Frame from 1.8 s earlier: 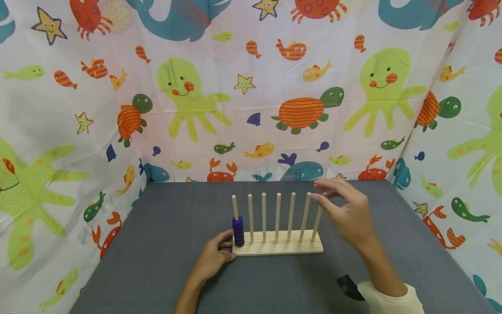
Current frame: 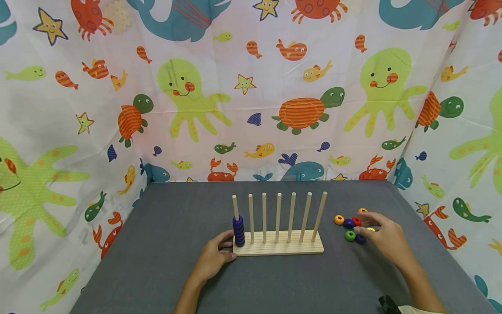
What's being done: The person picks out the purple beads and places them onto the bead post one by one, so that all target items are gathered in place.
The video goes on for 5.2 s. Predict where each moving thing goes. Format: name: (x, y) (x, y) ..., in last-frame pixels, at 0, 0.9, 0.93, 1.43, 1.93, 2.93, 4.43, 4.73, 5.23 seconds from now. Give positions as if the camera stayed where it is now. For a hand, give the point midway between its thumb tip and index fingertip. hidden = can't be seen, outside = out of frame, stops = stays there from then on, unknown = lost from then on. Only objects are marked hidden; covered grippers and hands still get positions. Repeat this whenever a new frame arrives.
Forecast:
purple bead: (361, 238) (361, 238) (361, 238) (360, 240) (361, 239) (357, 207) (292, 188) (278, 191) (261, 193)
right hand: (355, 221) (358, 233) (358, 233) (359, 237) (359, 237) (356, 206) (293, 189) (281, 193) (264, 194)

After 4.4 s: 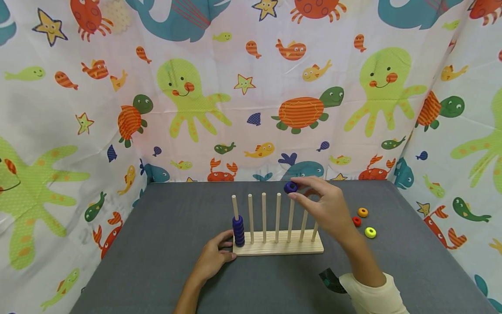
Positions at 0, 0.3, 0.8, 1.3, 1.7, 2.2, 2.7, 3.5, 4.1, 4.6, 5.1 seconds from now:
purple bead: (291, 188) (278, 191) (260, 193) (246, 193) (240, 195) (235, 195) (234, 201) (237, 215) stops
right hand: (293, 189) (280, 193) (263, 194) (249, 195) (242, 196) (237, 195) (237, 196) (268, 188) (316, 185) (335, 191) (345, 199)

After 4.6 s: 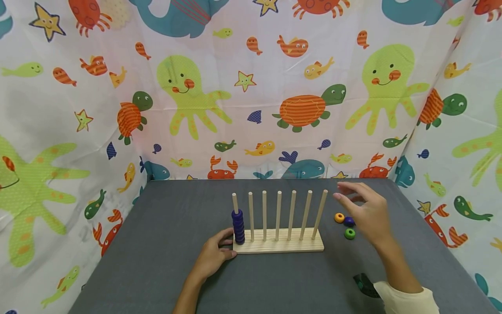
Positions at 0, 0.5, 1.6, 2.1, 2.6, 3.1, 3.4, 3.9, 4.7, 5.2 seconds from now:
purple bead: (349, 222) (349, 222) (349, 222) (349, 222) (349, 222) (349, 220) (350, 214) (348, 204) (339, 186) (318, 178)
right hand: (336, 190) (346, 198) (350, 216) (349, 220) (348, 221) (347, 220) (347, 214) (346, 203) (339, 186) (320, 179)

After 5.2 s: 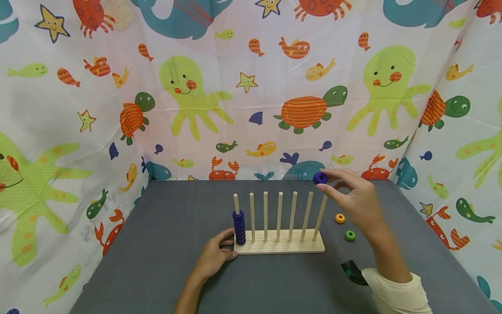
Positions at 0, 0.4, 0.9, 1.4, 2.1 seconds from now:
purple bead: (320, 179) (299, 180) (274, 185) (251, 190) hidden
right hand: (321, 180) (301, 182) (277, 187) (254, 192) unknown

